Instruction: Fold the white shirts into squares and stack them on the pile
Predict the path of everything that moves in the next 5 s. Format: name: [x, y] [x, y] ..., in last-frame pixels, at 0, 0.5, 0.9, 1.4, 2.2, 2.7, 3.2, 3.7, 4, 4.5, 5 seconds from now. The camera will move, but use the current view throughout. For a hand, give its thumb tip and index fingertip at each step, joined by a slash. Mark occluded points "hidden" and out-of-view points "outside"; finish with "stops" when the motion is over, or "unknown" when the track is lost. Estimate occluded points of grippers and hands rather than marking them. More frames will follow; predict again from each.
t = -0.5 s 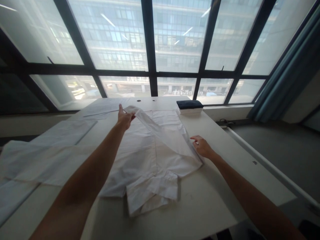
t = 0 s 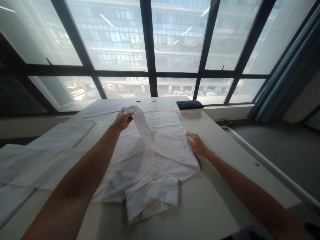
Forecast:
right hand: [187, 141]/[184, 135] [185, 134]/[183, 131] [188, 134]/[185, 133] [187, 135]/[184, 133] [188, 135]/[185, 132] [179, 142]/[173, 136] [188, 161]/[181, 151] [197, 170]/[189, 157] [199, 167]/[185, 159] [177, 147]/[175, 139] [181, 144]/[184, 136]

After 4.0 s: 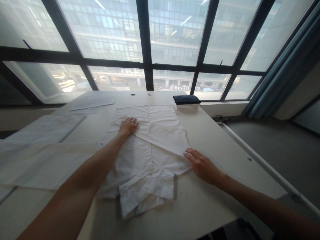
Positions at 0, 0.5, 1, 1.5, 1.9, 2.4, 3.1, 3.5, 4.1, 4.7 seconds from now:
left hand: [137, 122]/[137, 120] [137, 122]/[136, 120] [142, 122]/[140, 118] [164, 133]/[165, 125] [141, 122]/[139, 117] unknown
right hand: [195, 163]/[181, 155] [173, 143]/[172, 134] [177, 140]/[180, 132] [181, 140]/[181, 132] [182, 140]/[181, 133] [184, 133]/[181, 127] [179, 159]/[172, 149] [170, 140]/[169, 132] unknown

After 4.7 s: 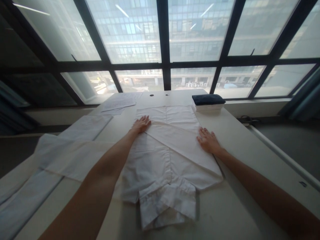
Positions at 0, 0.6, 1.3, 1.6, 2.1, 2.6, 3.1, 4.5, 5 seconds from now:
left hand: [150, 121]/[149, 116] [166, 131]/[166, 123] [168, 139]/[170, 132] [168, 139]/[170, 133] [167, 139]/[169, 132] [167, 139]/[169, 133] [167, 139]/[169, 132] [123, 142]/[125, 136] unknown
right hand: [198, 137]/[199, 129] [198, 137]/[198, 130] [194, 138]/[193, 129] [184, 148]/[181, 139] [185, 147]/[182, 139] [185, 147]/[182, 139] [185, 147]/[182, 139] [189, 153]/[185, 146] [183, 152]/[177, 143]

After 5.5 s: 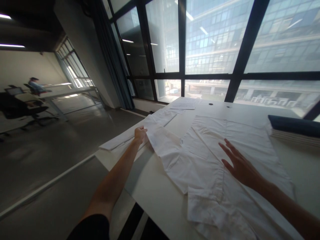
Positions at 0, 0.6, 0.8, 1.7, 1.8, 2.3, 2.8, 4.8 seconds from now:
left hand: [148, 128]/[146, 124] [192, 127]/[196, 123] [213, 155]/[223, 154] [178, 143]/[180, 143] [178, 142]/[181, 142] [179, 143]/[181, 141] [179, 146]/[184, 142] [185, 146]/[187, 141]
right hand: [224, 159]/[220, 144] [221, 146]/[219, 138] [221, 146]/[218, 139] [193, 158]/[191, 153] [196, 155]/[193, 155] [239, 110]/[236, 110] [244, 106]/[244, 104] [246, 124]/[248, 121]

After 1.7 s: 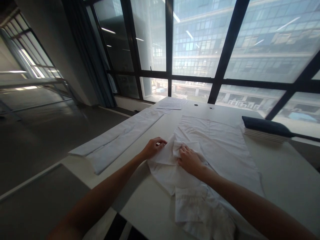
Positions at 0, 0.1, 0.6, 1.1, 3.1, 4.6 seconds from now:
left hand: [165, 144]/[167, 144] [165, 144]/[167, 143] [166, 144]/[168, 142] [166, 147]/[171, 143] [172, 147]/[174, 141] [156, 178]/[155, 179]
right hand: [179, 158]/[178, 153] [182, 156]/[179, 155] [220, 112]/[218, 112] [224, 108]/[224, 106] [225, 124]/[227, 122] [234, 137]/[238, 136]

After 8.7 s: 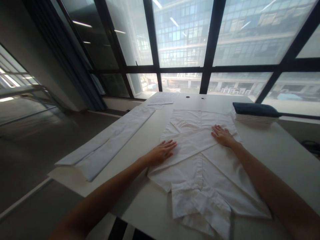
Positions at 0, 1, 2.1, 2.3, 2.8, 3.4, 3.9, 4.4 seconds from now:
white long-sleeved shirt: [201, 149] [199, 150] [198, 134] stops
left hand: [171, 153]/[177, 144] [169, 160]/[175, 152] [175, 141]/[179, 135] [174, 141]/[178, 136] [175, 142]/[178, 136] [175, 140]/[177, 133] [178, 148]/[182, 140] [183, 169]/[193, 154]
right hand: [212, 133]/[212, 127] [222, 164]/[222, 153] [218, 147]/[219, 139] [218, 148]/[218, 140] [219, 148]/[219, 140] [217, 145]/[218, 138] [219, 147]/[220, 139] [209, 153]/[205, 146]

